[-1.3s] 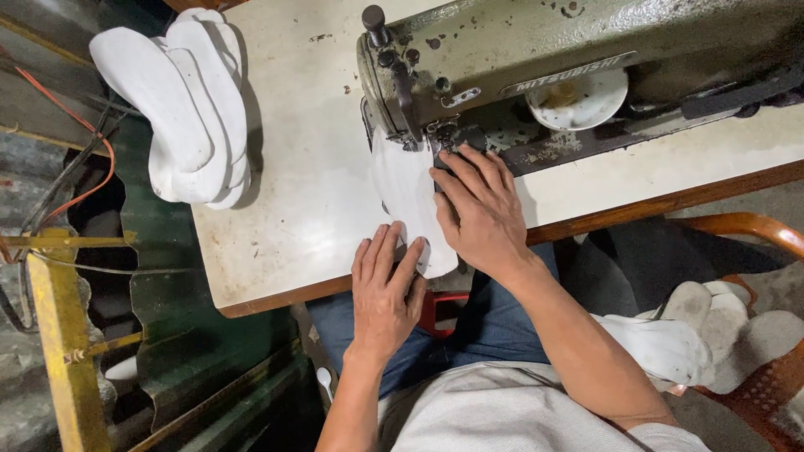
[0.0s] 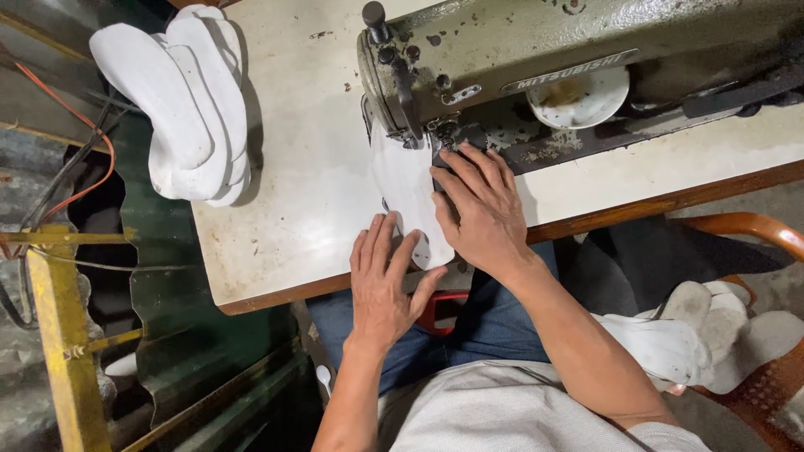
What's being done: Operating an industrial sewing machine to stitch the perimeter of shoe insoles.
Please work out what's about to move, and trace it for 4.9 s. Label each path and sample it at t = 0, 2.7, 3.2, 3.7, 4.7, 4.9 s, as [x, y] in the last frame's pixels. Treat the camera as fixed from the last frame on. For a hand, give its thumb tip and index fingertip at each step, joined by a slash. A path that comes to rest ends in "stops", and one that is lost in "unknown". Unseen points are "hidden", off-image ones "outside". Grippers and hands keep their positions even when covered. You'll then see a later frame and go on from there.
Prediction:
white shoe insole: [408, 188] [399, 169] [399, 164] [397, 151] [409, 151] [418, 151]
left hand: [445, 267]/[418, 232] [429, 254]/[408, 215] [431, 253]/[406, 215] [429, 226]/[403, 200] [444, 213]/[406, 162] [447, 211]/[406, 158]
right hand: [435, 195]/[432, 174] outside unknown

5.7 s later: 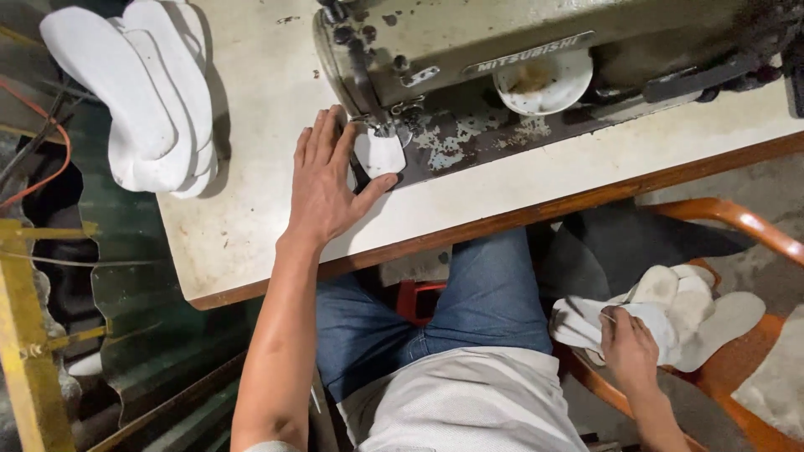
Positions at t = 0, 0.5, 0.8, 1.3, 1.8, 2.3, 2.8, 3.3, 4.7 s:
white shoe insole: [367, 119] [354, 98] [346, 85] [346, 80] [342, 76] [333, 63] [324, 52] [314, 70] [103, 91]
white shoe insole: [609, 326] [481, 289] [412, 261] [401, 244] [406, 236] [401, 221] [400, 216] [393, 205] [397, 174]
left hand: [393, 177]/[353, 121] [390, 172]/[354, 114] [388, 166]/[357, 114] [387, 163]/[358, 114] [384, 159]/[359, 115] [373, 149]/[359, 120] [365, 142]/[357, 119] [335, 127]/[296, 116] [328, 165]/[309, 139]
right hand: [603, 320]/[608, 316] [506, 253]/[515, 246] [416, 211]/[415, 192] [426, 201]/[418, 182] [449, 234]/[401, 216] [442, 202]/[399, 193] [440, 207]/[397, 185] [430, 238]/[394, 198] [422, 237]/[402, 202]

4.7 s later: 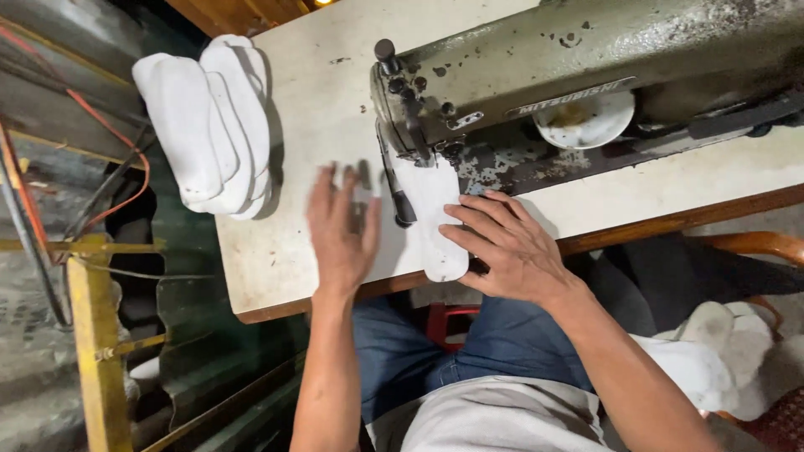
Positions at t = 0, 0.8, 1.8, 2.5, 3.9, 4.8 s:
white shoe insole: [435, 207] [429, 192] [422, 175] [421, 164] [407, 127] [373, 153]
left hand: [369, 196]/[354, 172] [425, 222]/[403, 183] [408, 211]/[399, 186] [406, 211]/[399, 187] [400, 144]/[402, 114] [390, 189]/[375, 163]
right hand: [456, 266]/[438, 232] [440, 277]/[436, 231] [436, 270]/[436, 230] [437, 268]/[436, 225] [425, 230]/[431, 193] [436, 229]/[443, 192]

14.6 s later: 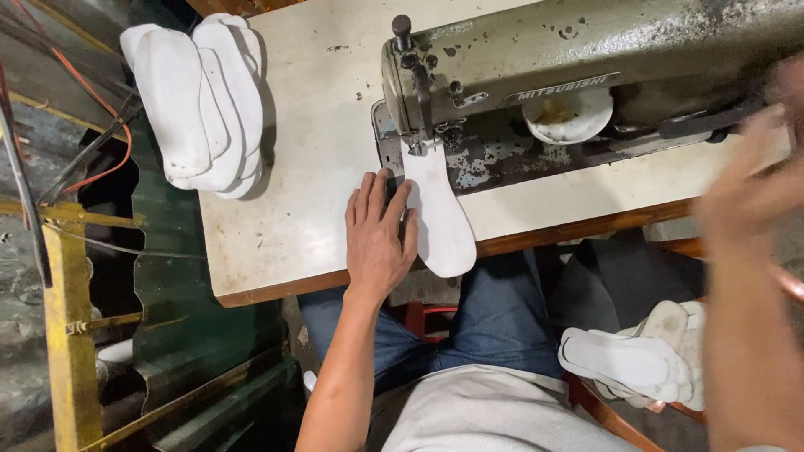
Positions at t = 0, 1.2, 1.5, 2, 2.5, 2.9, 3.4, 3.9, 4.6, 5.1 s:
white shoe insole: [436, 207] [433, 197] [430, 196] [428, 189] [429, 181] [430, 175] [428, 171] [427, 164] [425, 155] [424, 152]
left hand: [411, 212]/[408, 184] [459, 270]/[433, 202] [458, 271]/[433, 202] [456, 261]/[432, 200] [454, 250]/[431, 198] [450, 243]/[429, 197] [444, 235]/[425, 194] [439, 227]/[417, 189] [436, 215]/[408, 172] [431, 208]/[402, 162]
right hand: [741, 143]/[765, 103] [461, 210]/[453, 195] stops

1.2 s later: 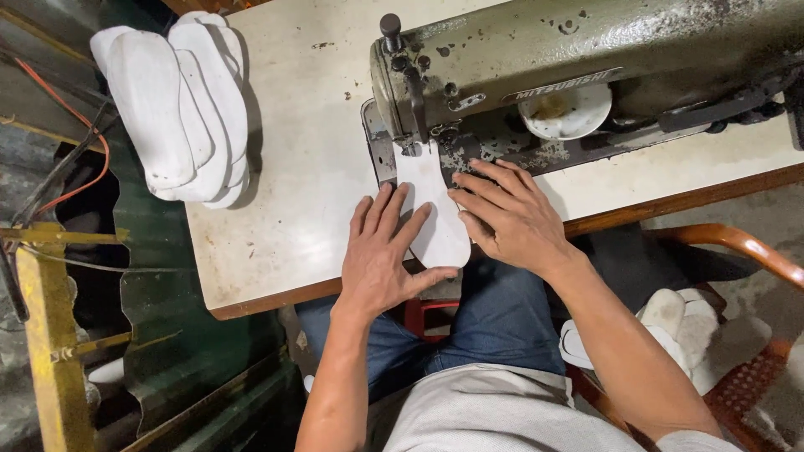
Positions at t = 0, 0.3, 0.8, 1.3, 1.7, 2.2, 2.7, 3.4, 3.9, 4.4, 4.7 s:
white shoe insole: [430, 201] [427, 200] [424, 193] [426, 185] [426, 178] [424, 174] [423, 167] [420, 158] stops
left hand: [459, 276]/[430, 207] [458, 277]/[431, 207] [456, 266]/[429, 204] [453, 255]/[428, 203] [450, 248]/[426, 201] [442, 239]/[421, 198] [437, 231]/[413, 193] [433, 219]/[403, 175] [428, 212]/[396, 165] [427, 205]/[391, 151] [427, 202]/[395, 148]

